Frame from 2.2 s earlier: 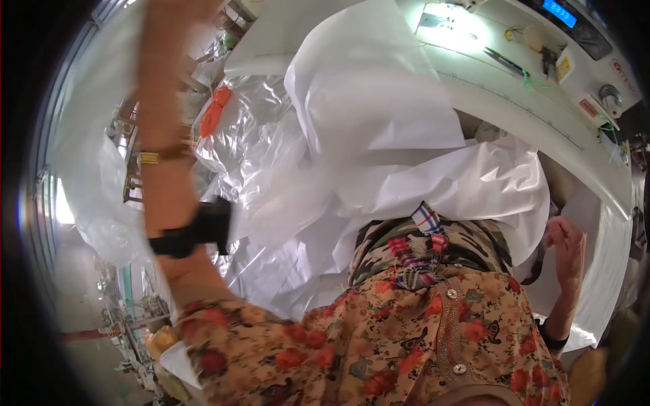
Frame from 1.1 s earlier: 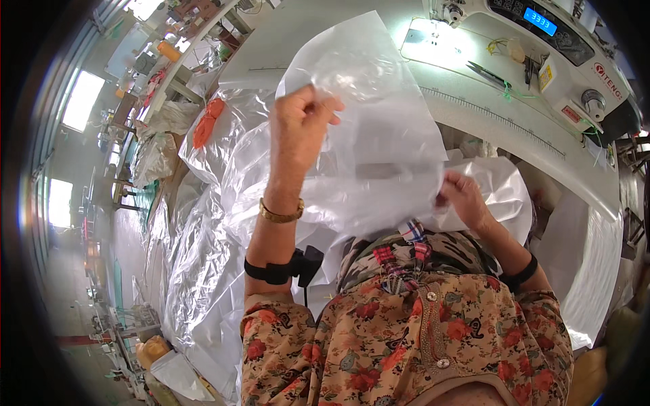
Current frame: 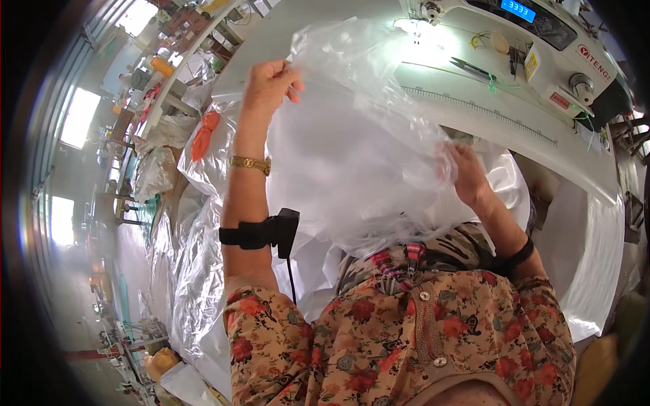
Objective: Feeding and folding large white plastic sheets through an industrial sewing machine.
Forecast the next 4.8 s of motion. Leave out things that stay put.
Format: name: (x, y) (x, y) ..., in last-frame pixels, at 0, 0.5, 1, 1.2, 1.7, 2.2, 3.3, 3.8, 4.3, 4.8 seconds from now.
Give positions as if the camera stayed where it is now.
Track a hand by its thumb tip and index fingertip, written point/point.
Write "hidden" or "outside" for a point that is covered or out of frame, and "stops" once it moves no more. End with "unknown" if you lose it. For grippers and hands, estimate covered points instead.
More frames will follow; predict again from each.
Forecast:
clear plastic film bag: (361, 137) (355, 165) (361, 150) (364, 147) (361, 143) (334, 118) (356, 114) (334, 87) (359, 133) (352, 138)
large white plastic sheet: (371, 173) (371, 173) (371, 173) (371, 173) (371, 173) (371, 173) (371, 173) (371, 173) (371, 173) (382, 153)
left hand: (300, 68)/(299, 79) (319, 87)/(312, 97) (311, 96)/(301, 93) (326, 80)/(318, 44) (343, 45)/(345, 53) (313, 2)/(313, 7) outside/(355, 7) outside (341, 42)/(335, 41) (337, 47)/(331, 50)
right hand: (448, 142)/(438, 156) (377, 171)/(364, 141) (410, 60)/(404, 75) (415, 62)/(410, 75) (418, 59)/(409, 66) (374, 139)/(366, 145) (393, 32)/(394, 45) (379, 192)/(366, 193) (385, 116)/(382, 104) (384, 130)/(382, 116)

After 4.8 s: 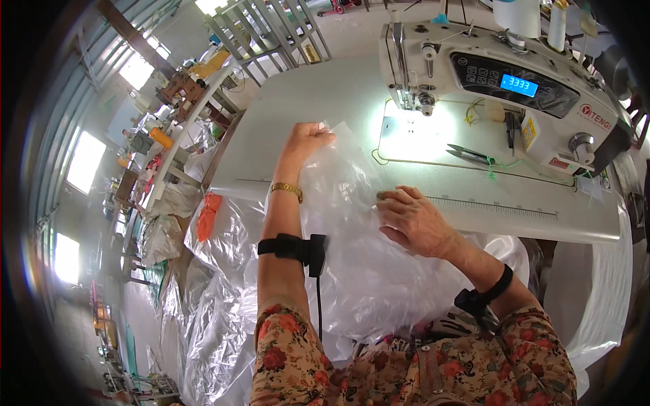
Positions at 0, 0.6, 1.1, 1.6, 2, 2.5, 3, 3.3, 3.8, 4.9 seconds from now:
clear plastic film bag: (355, 239) (354, 269) (368, 293) (369, 283) (370, 285) (374, 287) (379, 286) (382, 282) (387, 250) (390, 248)
large white plastic sheet: (386, 259) (429, 400) outside (458, 385) (457, 390) (448, 381) (433, 369) (432, 343) (432, 274) (437, 274)
left hand: (332, 138)/(326, 140) (358, 139)/(346, 133) (399, 172)/(383, 172) (383, 164)/(373, 167) (377, 168)/(374, 169) (388, 169)/(383, 172) (399, 164)/(396, 181) (402, 163)/(394, 184) (406, 137)/(401, 140) (416, 165)/(409, 143)
right hand: (386, 231)/(383, 218) (439, 262)/(437, 241) (405, 196)/(410, 193) (413, 196)/(415, 212) (415, 182)/(416, 196) (401, 184)/(412, 187) (414, 211)/(407, 188) (415, 209)/(407, 185) (430, 162)/(426, 162) (409, 151)/(418, 146)

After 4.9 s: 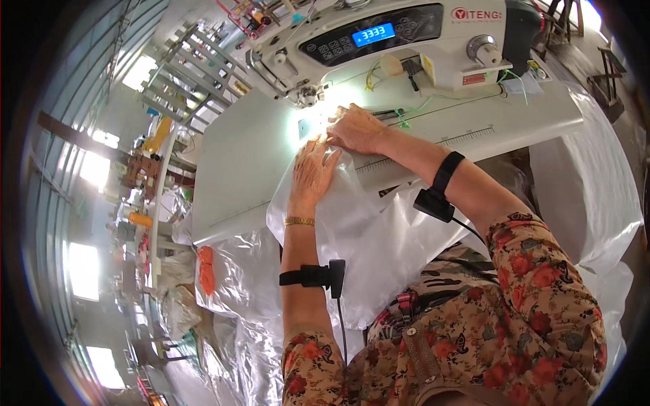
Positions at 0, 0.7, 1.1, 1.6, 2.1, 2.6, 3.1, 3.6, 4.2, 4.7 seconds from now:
clear plastic film bag: (350, 233) (349, 232) (343, 236) (340, 240) (354, 232) (352, 230) (344, 234) (337, 238) (350, 242) (340, 249)
large white plastic sheet: (381, 239) (384, 230) (381, 233) (384, 233) (387, 237) (381, 236) (390, 231) (381, 228) (390, 228) (370, 258)
left hand: (338, 152)/(326, 135) (336, 147)/(324, 134) (333, 145)/(317, 138) (328, 146)/(313, 138) (333, 144)/(320, 136) (336, 141)/(321, 134) (328, 146)/(317, 146) (326, 152)/(311, 148) (330, 148)/(315, 142) (328, 175)/(312, 157)
right hand: (329, 142)/(337, 134) (335, 139)/(340, 137) (340, 143)/(341, 138) (331, 146)/(333, 143) (332, 142)/(332, 138) (339, 134)/(332, 132) (395, 168)/(382, 158) (404, 185)/(392, 169) (405, 176)/(395, 163) (401, 161)/(399, 153)

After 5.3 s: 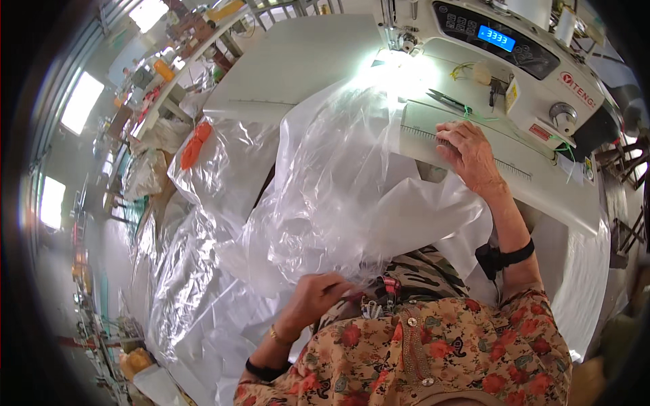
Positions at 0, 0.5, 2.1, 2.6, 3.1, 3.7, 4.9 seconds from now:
clear plastic film bag: (320, 198) (324, 194) (328, 172) (331, 165) (333, 182) (332, 196) (296, 189)
large white plastic sheet: (371, 213) (371, 213) (371, 213) (374, 197) (380, 220) (361, 235) (324, 195)
left hand: (347, 287)/(347, 281) (328, 280)/(322, 271) (362, 204)/(362, 204) (358, 198)/(358, 205) (380, 222)/(377, 220) (378, 236)/(381, 232) (352, 248)/(351, 247)
right hand: (442, 150)/(443, 138) (440, 150)/(441, 136) (367, 229)/(366, 226) (395, 175)/(404, 171) (393, 257)/(400, 253) (383, 291)/(389, 282) (335, 217)/(328, 204)

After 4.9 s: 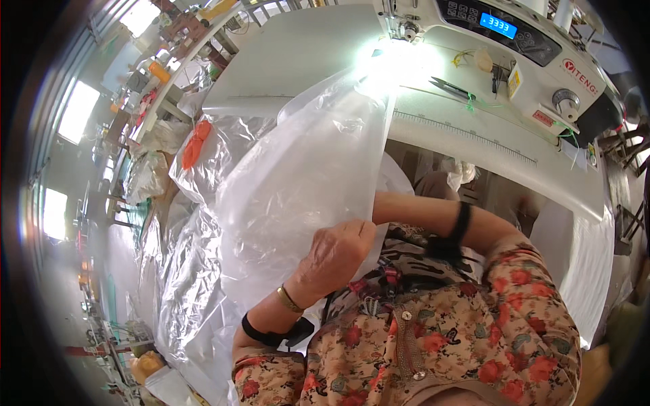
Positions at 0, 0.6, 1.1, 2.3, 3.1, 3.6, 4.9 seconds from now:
clear plastic film bag: (300, 183) (311, 192) (318, 179) (344, 154) (331, 159) (322, 163) (317, 152)
large white plastic sheet: (330, 188) (342, 195) (360, 184) (366, 157) (360, 169) (347, 171) (338, 168)
left hand: (360, 239)/(359, 239) (364, 236)/(369, 226) (355, 238)/(361, 210) (373, 223)/(387, 215) (338, 227)/(348, 218) (335, 224)/(342, 215) (317, 221)/(329, 210)
right hand: (340, 209)/(332, 197) (391, 113)/(388, 100) (381, 115)/(382, 92) (395, 117)/(398, 96) (364, 126)/(371, 108) (355, 129)/(358, 105) (424, 162)/(434, 125)

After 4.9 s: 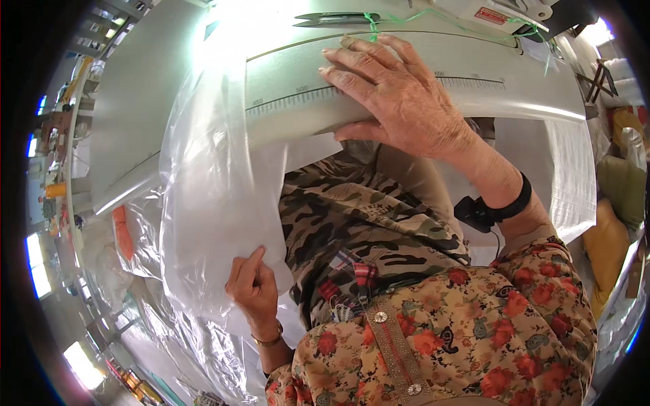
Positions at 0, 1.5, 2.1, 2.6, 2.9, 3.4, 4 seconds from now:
clear plastic film bag: (208, 188) (192, 190) (198, 198) (212, 196) (217, 193) (217, 194) (212, 188)
large white plastic sheet: (239, 198) (225, 206) (236, 204) (244, 197) (247, 194) (246, 196) (241, 191)
left hand: (259, 264)/(261, 248) (238, 271)/(239, 253) (244, 260)/(245, 245) (248, 227)/(247, 212) (248, 222)/(247, 207) (248, 222)/(247, 207) (242, 225)/(242, 211)
right hand: (343, 130)/(333, 70) (334, 134)/(330, 82) (336, 123)/(331, 68) (330, 103)/(324, 65) (330, 102)/(326, 66) (330, 103)/(325, 65) (325, 105)/(322, 67)

